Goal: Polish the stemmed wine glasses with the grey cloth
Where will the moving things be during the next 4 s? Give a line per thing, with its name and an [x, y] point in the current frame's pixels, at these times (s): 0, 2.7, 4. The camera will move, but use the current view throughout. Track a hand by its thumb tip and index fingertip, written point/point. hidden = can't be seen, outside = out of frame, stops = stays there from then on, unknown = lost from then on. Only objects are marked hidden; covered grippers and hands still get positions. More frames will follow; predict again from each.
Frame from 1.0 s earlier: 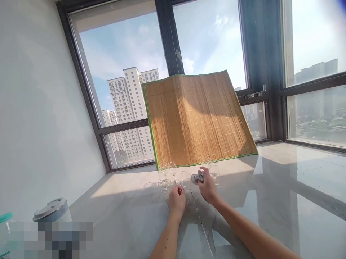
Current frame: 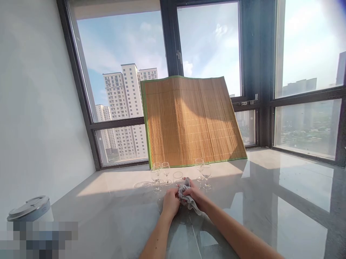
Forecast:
grey cloth: [187, 196] [217, 202] [188, 186]
stemmed wine glass: [178, 181] [210, 184] [211, 181]
stemmed wine glass: [156, 179] [161, 179] [169, 182]
left hand: [181, 195]/[183, 197] [161, 185]/[160, 185] [166, 190]/[170, 187]
right hand: [185, 194]/[183, 179] [217, 190]/[228, 184] [188, 189]/[190, 176]

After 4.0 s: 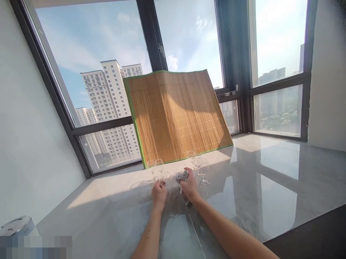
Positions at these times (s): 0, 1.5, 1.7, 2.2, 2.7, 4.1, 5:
grey cloth: [182, 178] [181, 180] [183, 187] [180, 183] [179, 186] [176, 188] [174, 188]
stemmed wine glass: [164, 178] [172, 181] [172, 182] [173, 181] [172, 182] [173, 185] [171, 182]

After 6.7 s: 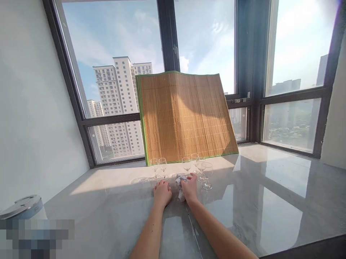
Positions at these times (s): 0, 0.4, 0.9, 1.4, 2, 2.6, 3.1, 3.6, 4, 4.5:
grey cloth: [182, 184] [175, 184] [175, 182] [173, 181] [174, 183] [172, 183] [172, 182] [171, 183] [169, 181] [177, 172]
stemmed wine glass: [163, 167] [163, 167] [164, 171] [163, 175] [171, 172] [171, 172] [171, 172] [164, 171] [167, 171] [171, 176]
left hand: [168, 188]/[169, 183] [169, 187]/[167, 176] [170, 187]/[170, 186] [166, 183]/[164, 183] [170, 177]/[169, 176] [172, 178]/[170, 182] [171, 178]/[169, 178] [164, 178]/[159, 171] [164, 182]/[162, 173] [164, 183]/[166, 180]
right hand: [182, 180]/[189, 173] [179, 181]/[183, 172] [180, 180]/[183, 171] [178, 180]/[179, 170] [174, 182]/[175, 172] [173, 184]/[175, 172] [173, 183]/[175, 172] [174, 183]/[175, 171] [170, 183]/[170, 170] [179, 173]/[180, 164]

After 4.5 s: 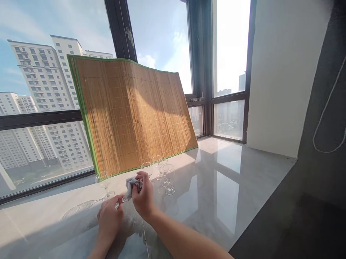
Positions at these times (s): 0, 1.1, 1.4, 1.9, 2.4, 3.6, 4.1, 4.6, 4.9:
grey cloth: [133, 186] [129, 197] [128, 199] [130, 211] [128, 215] [142, 210] [145, 207] stops
stemmed wine glass: [128, 193] [122, 188] [120, 189] [123, 188] [123, 189] [146, 177] [148, 174] stops
left hand: [119, 204]/[123, 198] [125, 203]/[129, 197] [128, 205]/[133, 195] [126, 209]/[129, 202] [121, 211]/[124, 202] [119, 204]/[116, 198] [121, 204]/[116, 199] [122, 205]/[117, 203] [119, 203]/[114, 200]
right hand: [136, 187]/[137, 175] [132, 193]/[134, 181] [132, 193]/[134, 180] [130, 202]/[134, 184] [129, 203]/[131, 189] [148, 191]/[153, 179] [151, 188]/[157, 178] stops

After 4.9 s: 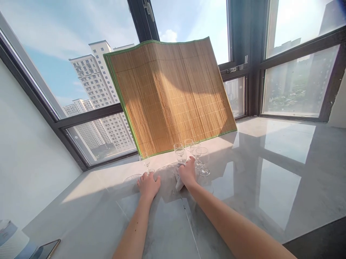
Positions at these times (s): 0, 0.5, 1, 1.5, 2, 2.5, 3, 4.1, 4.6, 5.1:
grey cloth: [179, 181] [177, 169] [171, 174] [169, 177] [168, 180] [165, 171] [169, 172] [170, 176] [165, 175] [164, 174]
stemmed wine glass: [146, 163] [146, 163] [147, 165] [149, 166] [154, 165] [161, 172] [162, 172] [163, 176] stops
left hand: [158, 177]/[154, 174] [159, 177]/[155, 174] [152, 175]/[150, 176] [154, 172]/[148, 167] [153, 172]/[156, 172] [155, 177]/[160, 174] [150, 179]/[155, 175] [152, 181]/[158, 179] stops
right hand: [184, 168]/[189, 157] [178, 169]/[183, 157] [173, 171]/[173, 159] [172, 177]/[168, 164] [173, 184]/[168, 168] [170, 176]/[162, 163] [171, 172]/[169, 160] [171, 171]/[169, 161] [168, 173]/[165, 168] [170, 179]/[162, 166]

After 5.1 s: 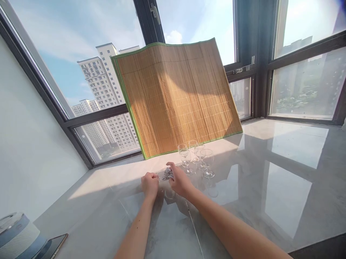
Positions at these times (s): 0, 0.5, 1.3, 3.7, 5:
grey cloth: [168, 174] [169, 172] [176, 163] [157, 196] [157, 193]
stemmed wine glass: [164, 176] [165, 175] [157, 167] [200, 162] [191, 160]
left hand: [155, 179]/[159, 179] [156, 180]/[159, 181] [162, 173]/[161, 173] [236, 184]/[233, 189] [198, 167]/[186, 162]
right hand: [174, 180]/[166, 166] [172, 175]/[171, 163] [179, 167]/[183, 155] [159, 202]/[151, 188] [165, 200]/[152, 185]

